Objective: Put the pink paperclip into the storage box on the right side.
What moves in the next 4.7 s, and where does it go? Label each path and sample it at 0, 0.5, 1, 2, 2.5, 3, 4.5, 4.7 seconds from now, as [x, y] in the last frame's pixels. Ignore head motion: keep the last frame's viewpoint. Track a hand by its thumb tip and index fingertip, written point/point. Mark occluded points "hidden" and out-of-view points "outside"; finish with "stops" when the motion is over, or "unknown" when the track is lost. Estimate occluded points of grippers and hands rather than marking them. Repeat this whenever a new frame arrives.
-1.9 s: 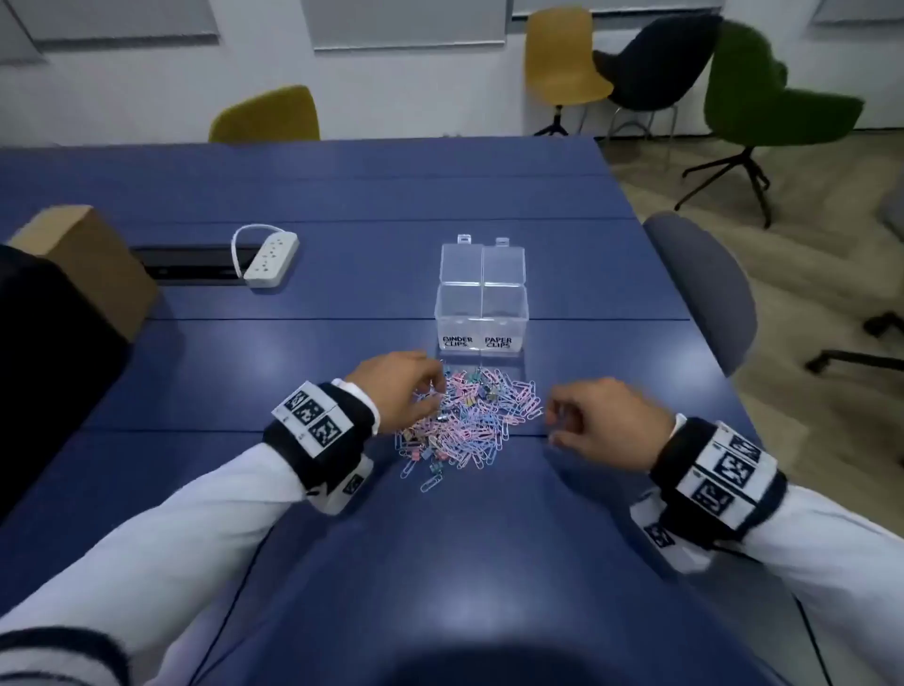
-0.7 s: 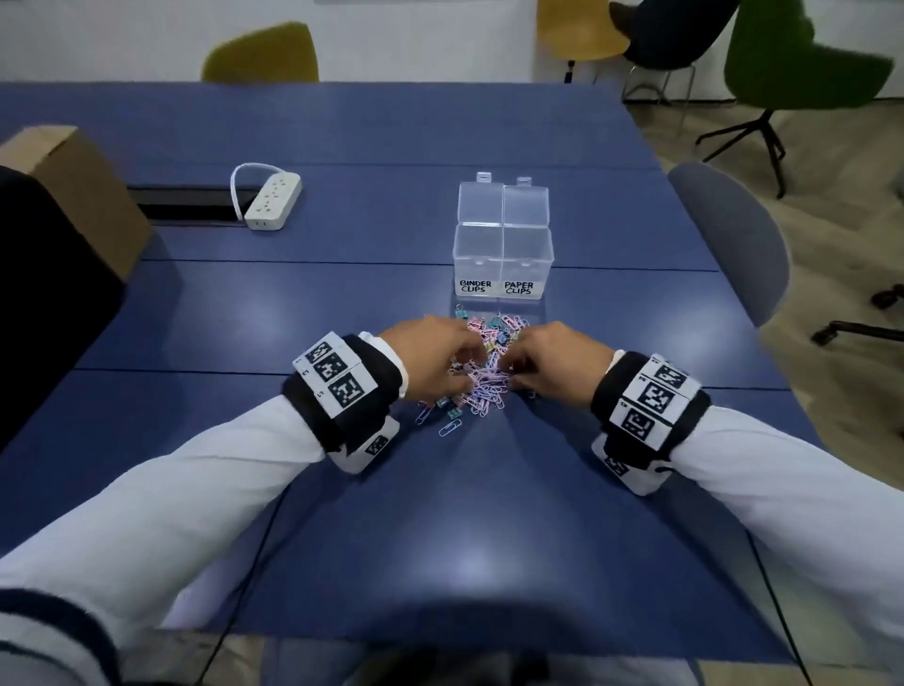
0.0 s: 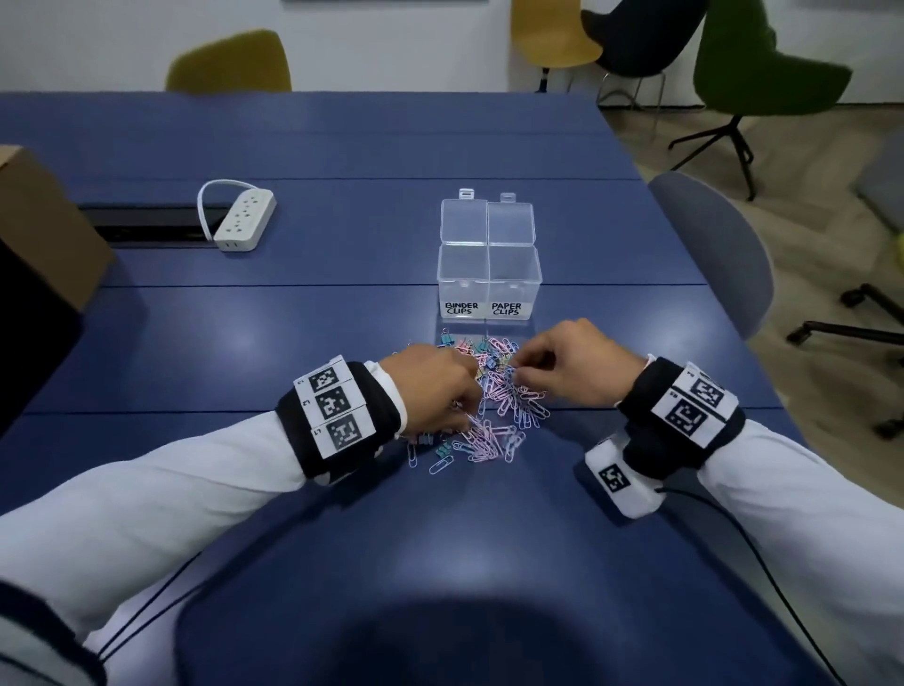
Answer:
small bunch of pink paperclips: hidden hidden hidden hidden [532, 361] [530, 263] [505, 290] [505, 290]
left hand: [476, 421]/[477, 407] [454, 282]/[449, 279] [517, 237]/[499, 243] [438, 365]/[446, 352] [434, 377]/[444, 365] [435, 361]/[435, 352] [446, 396]/[456, 382] [445, 402]/[456, 384]
right hand: [514, 373]/[511, 374] [517, 267]/[519, 271] [527, 250]/[517, 245] [533, 381]/[526, 376] [533, 373]/[538, 368] [532, 278]/[541, 274] [516, 376]/[500, 355] [478, 382]/[472, 366]

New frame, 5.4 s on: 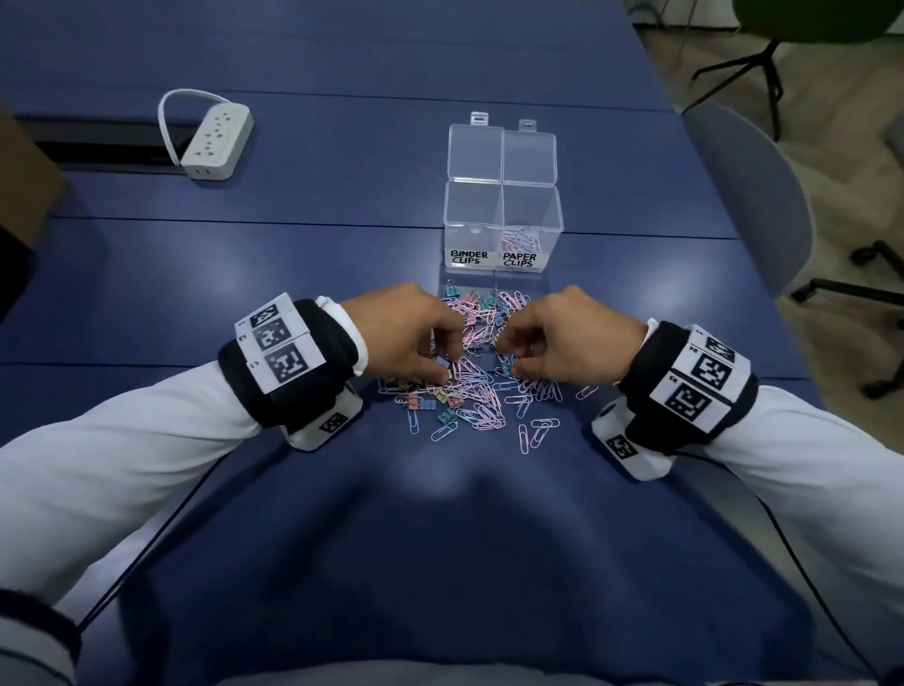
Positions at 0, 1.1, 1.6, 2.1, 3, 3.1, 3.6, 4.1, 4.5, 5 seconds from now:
yellow binder clip: hidden hidden [390, 274] [406, 287] [329, 299] [329, 299] hidden hidden hidden hidden
teal binder clip: hidden hidden hidden [473, 269] [368, 303] [359, 306] hidden hidden hidden hidden
blue binder clip: hidden [414, 301] hidden hidden hidden hidden [416, 304] [346, 291] [286, 279] hidden
left hand: [454, 378]/[458, 358] [373, 294]/[396, 277] [393, 256]/[403, 237] [404, 265]/[401, 234] [308, 244]/[321, 234] [309, 250]/[321, 242] [396, 330]/[385, 310] [348, 337]/[352, 317] [393, 338]/[396, 331] [416, 295]/[422, 286]
right hand: [511, 369]/[497, 349] [461, 263]/[461, 303] [400, 309]/[417, 300] [406, 287]/[419, 284] [370, 303]/[362, 283] [386, 307]/[372, 267] [431, 303]/[419, 294] [421, 291]/[386, 289] [445, 307]/[393, 317] [495, 291]/[474, 285]

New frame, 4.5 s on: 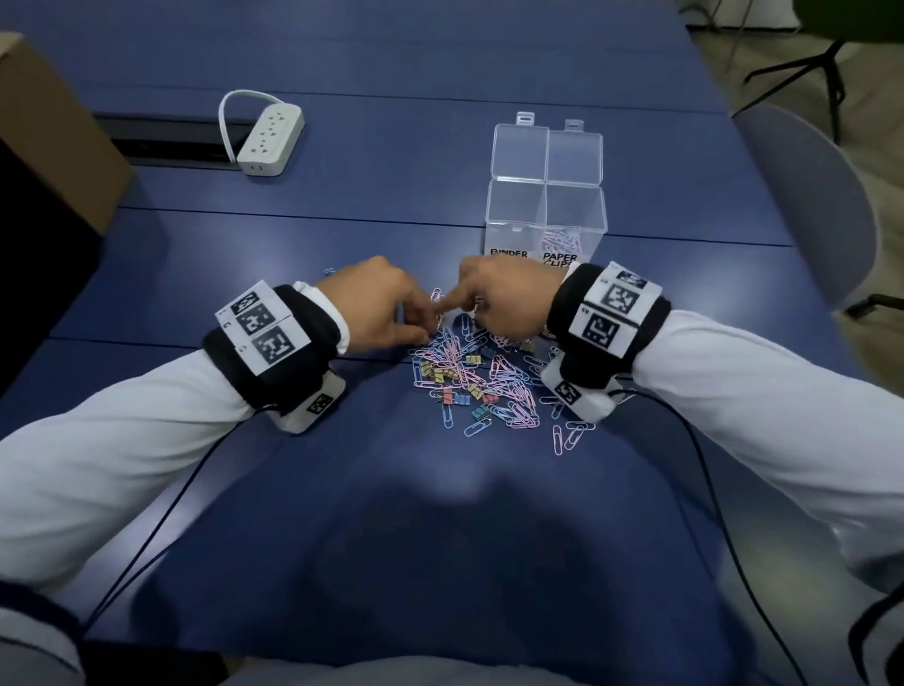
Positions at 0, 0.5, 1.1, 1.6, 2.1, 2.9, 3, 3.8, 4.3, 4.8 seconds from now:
left hand: [428, 334]/[432, 327] [453, 292]/[460, 284] [465, 294]/[472, 294] [450, 275]/[459, 265] [493, 288]/[504, 283] [381, 271]/[380, 271] [394, 260]/[394, 261] [472, 282]/[503, 273] [403, 278]/[413, 272] [444, 332]/[458, 309]
right hand: [482, 305]/[429, 313] [533, 291]/[511, 284] [542, 321]/[534, 306] [508, 283]/[505, 281] [518, 307]/[525, 300] [460, 263]/[451, 263] [490, 259]/[475, 259] [525, 300]/[522, 298] [477, 313]/[467, 296] [489, 319]/[477, 319]

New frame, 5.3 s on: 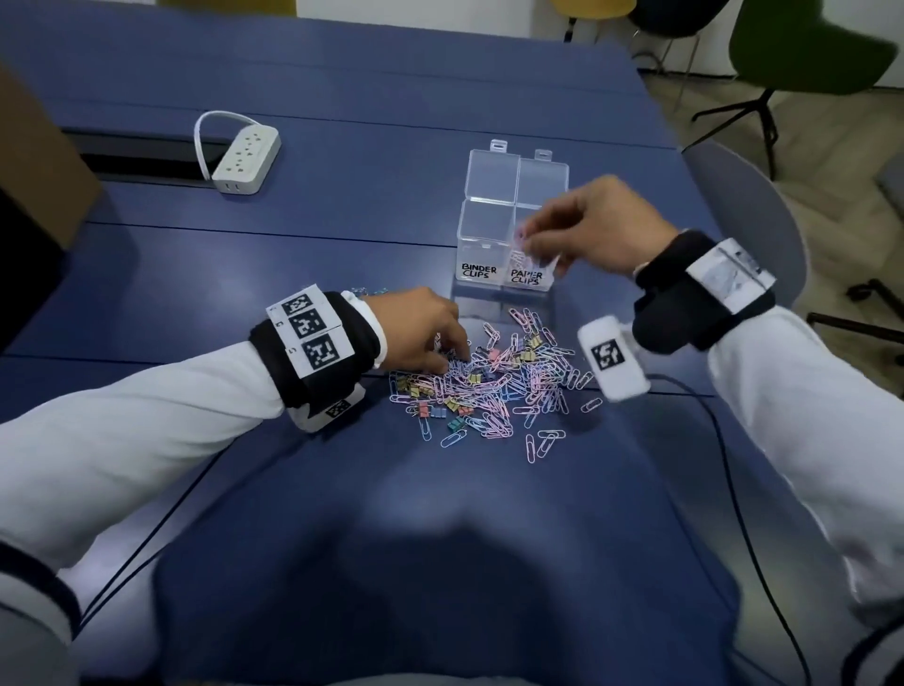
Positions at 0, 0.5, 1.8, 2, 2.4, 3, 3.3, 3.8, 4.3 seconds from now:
left hand: [451, 368]/[469, 356] [449, 357]/[443, 357] [485, 215]/[486, 218] [402, 301]/[411, 297] [413, 324]/[411, 328] [429, 365]/[427, 360] [452, 373]/[479, 337] [465, 359]/[469, 344] [453, 359]/[455, 351]
right hand: [528, 250]/[523, 245] [533, 227]/[531, 220] [563, 236]/[548, 234] [508, 272]/[496, 275] [471, 353]/[449, 339] [481, 333]/[487, 330] [512, 326]/[522, 322] [518, 310]/[528, 308] [507, 237]/[517, 232]

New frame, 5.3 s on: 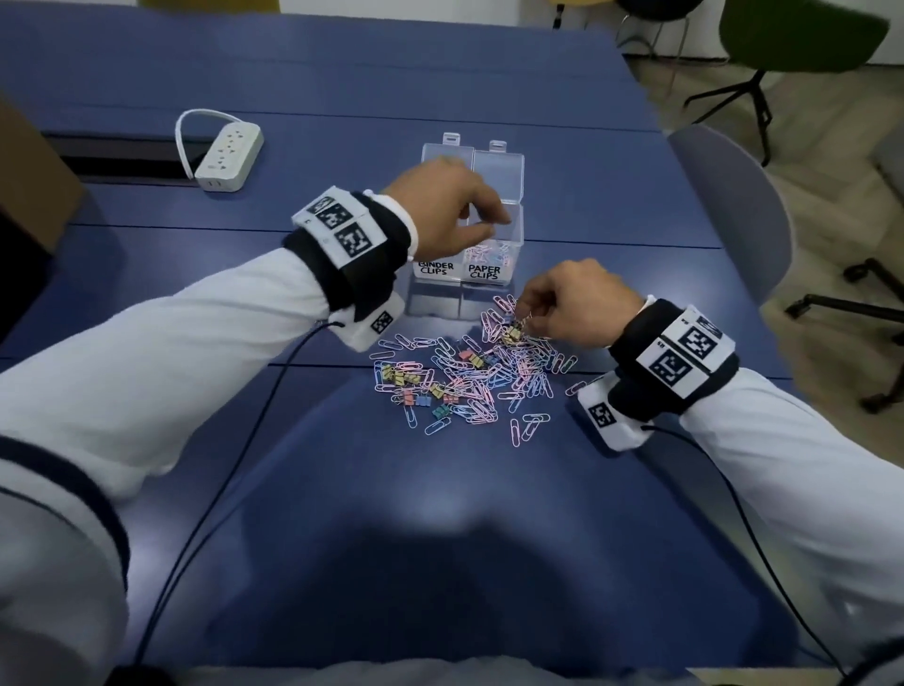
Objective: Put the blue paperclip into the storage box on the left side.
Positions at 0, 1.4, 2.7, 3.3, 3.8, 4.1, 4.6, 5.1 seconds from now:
yellow binder clip: hidden hidden [306, 329] [332, 329] [336, 340] [335, 338] hidden hidden
pink paperclip: hidden hidden hidden [346, 319] [345, 336] [352, 318] [459, 306] hidden
left hand: [492, 227]/[504, 222] [488, 361]/[483, 357] [304, 332]/[309, 322] [322, 328]/[330, 318] [328, 337]/[338, 329] [329, 338]/[338, 328] [336, 329]/[339, 313] [418, 358]/[437, 329]
right hand: [524, 327]/[519, 317] [513, 330]/[516, 316] [370, 301]/[366, 287] [355, 325]/[359, 331] [344, 347]/[347, 333] [350, 323]/[363, 325] [462, 311]/[476, 320] [492, 368]/[500, 349]

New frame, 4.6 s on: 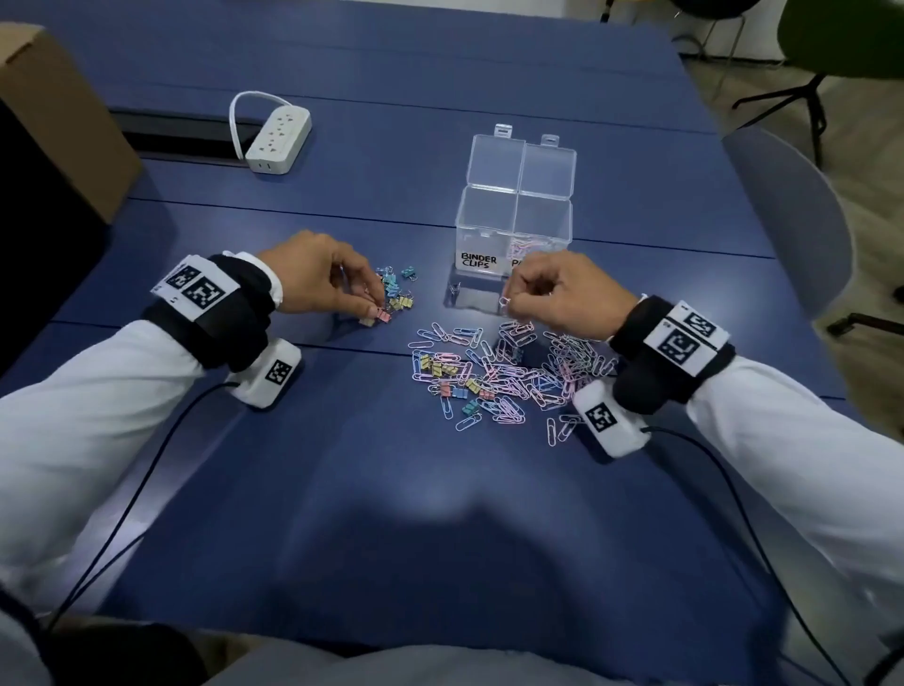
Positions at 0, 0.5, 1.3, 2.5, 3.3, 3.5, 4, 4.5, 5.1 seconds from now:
blue paperclip: hidden hidden hidden hidden [559, 293] [548, 213] hidden hidden hidden
left hand: [379, 316]/[382, 300] [458, 350]/[478, 322] [529, 380]/[533, 345] [500, 358]/[506, 322] [525, 356]/[525, 350] [525, 343]/[526, 333] [550, 190]/[546, 183] [527, 287]/[531, 276] [530, 333]/[554, 314]
right hand: [507, 306]/[521, 316] [534, 366]/[545, 347] [540, 409]/[550, 368] [555, 392]/[532, 355] [565, 304]/[563, 299] [562, 223]/[562, 216] [578, 203]/[572, 196] [609, 365]/[595, 335] [587, 310]/[589, 306]

